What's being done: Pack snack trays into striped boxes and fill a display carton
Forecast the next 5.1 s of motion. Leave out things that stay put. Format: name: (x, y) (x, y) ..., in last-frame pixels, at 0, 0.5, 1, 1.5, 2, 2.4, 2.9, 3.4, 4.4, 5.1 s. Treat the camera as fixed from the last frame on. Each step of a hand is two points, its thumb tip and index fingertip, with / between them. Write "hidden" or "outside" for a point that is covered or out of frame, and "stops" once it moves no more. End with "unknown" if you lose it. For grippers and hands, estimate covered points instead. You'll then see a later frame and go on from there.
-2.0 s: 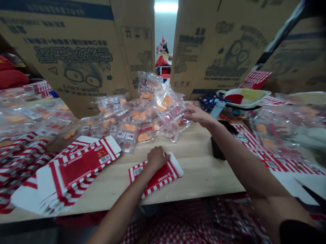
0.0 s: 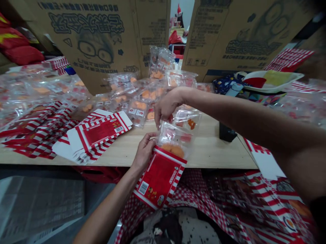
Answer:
red and white striped box: (160, 176) (151, 173) (161, 181) (161, 181) (163, 183) (159, 178) stops
clear plastic snack tray: (177, 134) (158, 135) (159, 147) hidden hidden hidden hidden hidden hidden hidden
left hand: (157, 141)/(157, 136) (143, 140)/(144, 136) (146, 148)/(146, 142) (149, 146)/(145, 153) (152, 155)/(152, 159) (147, 152)/(145, 160) (141, 154)/(132, 151) (144, 152)/(143, 150) (142, 151)/(148, 143) (150, 149)/(151, 145)
right hand: (167, 116)/(158, 118) (162, 124)/(154, 125) (171, 147)/(163, 149) (174, 145)/(166, 144) (175, 157)/(178, 159) (180, 152)/(175, 146) (175, 153)/(169, 148) (171, 154)/(164, 145) (174, 151)/(169, 152) (171, 151)/(160, 149)

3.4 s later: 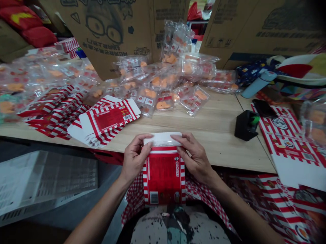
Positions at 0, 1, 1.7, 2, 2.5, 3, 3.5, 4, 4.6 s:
left hand: (151, 144)/(150, 141) (149, 143)/(155, 134) (157, 141)/(158, 136) (158, 147)/(158, 139) (158, 140)/(160, 137) (156, 144)/(158, 147) (156, 146)/(157, 148) (161, 142)/(157, 139) (170, 145)/(171, 145)
right hand: (179, 149)/(173, 139) (183, 145)/(178, 146) (179, 145)/(168, 142) (177, 154)/(167, 153) (181, 145)/(178, 146) (182, 150)/(182, 145) (176, 149)/(175, 150) (181, 144)/(182, 146) (181, 146)/(181, 145)

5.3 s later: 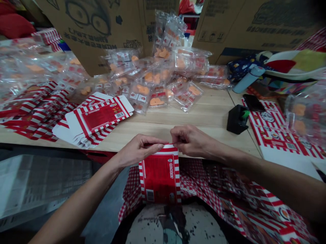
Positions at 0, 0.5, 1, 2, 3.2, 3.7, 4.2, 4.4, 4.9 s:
red and white striped box: (159, 175) (164, 168) (220, 119) (213, 121) (205, 119) outside outside (16, 99) (16, 99)
red and white striped box: (100, 117) (100, 117) (100, 117) (100, 117) (100, 117) (100, 117) (100, 117) (103, 117) (166, 124)
left hand: (163, 147)/(168, 145) (159, 147)/(165, 144) (199, 111)/(198, 113) (196, 119)/(195, 124) (204, 120)/(199, 119) outside (53, 113)/(39, 98) (110, 130)/(103, 113) (162, 143)/(165, 121)
right hand: (180, 146)/(179, 148) (184, 145)/(181, 146) (242, 117)/(241, 120) unknown

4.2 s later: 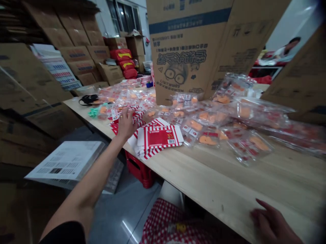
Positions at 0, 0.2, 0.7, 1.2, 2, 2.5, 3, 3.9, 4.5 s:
red and white striped box: (121, 120) (134, 115) stops
red and white striped box: (160, 137) (163, 138) (227, 171) (235, 186) (251, 184) (261, 195) (243, 174) (223, 211) (228, 220)
left hand: (140, 125)/(139, 115) (163, 150)/(163, 134) (216, 191)/(227, 168) (227, 177)/(228, 170) (248, 179)/(238, 171) (260, 182)/(249, 188) (231, 175)/(228, 178) (215, 166)/(213, 167) (226, 182)/(224, 175)
right hand: (257, 215)/(257, 204) (259, 214)/(258, 204) (238, 184)/(235, 170) (285, 201)/(288, 182) (318, 182)/(284, 172) (298, 178)/(273, 178) unknown

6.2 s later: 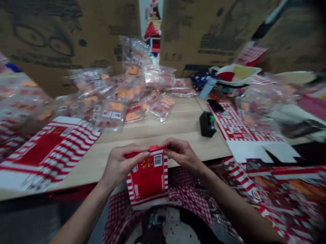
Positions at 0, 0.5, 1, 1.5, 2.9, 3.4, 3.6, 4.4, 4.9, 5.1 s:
red and white striped box: (148, 176) (169, 133) (170, 134) (162, 135) (163, 135) (161, 132) (137, 127) (139, 168) (130, 148) (132, 147)
clear plastic snack tray: (161, 106) (161, 106) (161, 106) (161, 106) (161, 106) (161, 106) (161, 106) (168, 101) (180, 125) (179, 125)
left hand: (152, 153)/(152, 148) (167, 130)/(168, 127) (164, 134)/(166, 131) (162, 138)/(157, 130) (159, 143)/(166, 137) (162, 135)/(160, 135) (131, 118)/(128, 118) (159, 157)/(158, 147) (134, 120)/(132, 120) (130, 122)/(130, 123)
right hand: (167, 151)/(162, 148) (218, 125)/(219, 125) (215, 135)/(218, 137) (168, 134)/(167, 114) (169, 139)/(170, 116) (163, 140)/(173, 116) (164, 143)/(169, 123) (167, 112)/(164, 104) (192, 131)/(189, 119) (185, 130)/(191, 117)

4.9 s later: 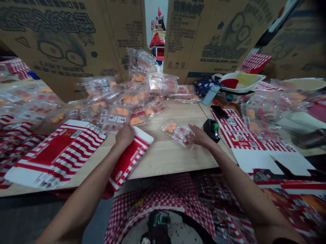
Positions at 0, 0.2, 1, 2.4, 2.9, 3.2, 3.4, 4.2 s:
red and white striped box: (128, 156) (131, 155) (149, 184) (147, 200) (147, 199) (148, 199) (150, 198) (145, 201)
clear plastic snack tray: (178, 133) (177, 132) (184, 128) hidden (180, 111) (175, 129) (179, 123) (169, 125)
left hand: (133, 128)/(132, 127) (129, 130)/(130, 130) (132, 148)/(136, 149) (139, 151)/(147, 143) (137, 152)/(145, 143) (138, 152)/(146, 142) (141, 154)/(148, 142) (138, 164)/(148, 151)
right hand: (191, 138)/(188, 127) (183, 137)/(189, 125) (195, 128)/(195, 122) unknown

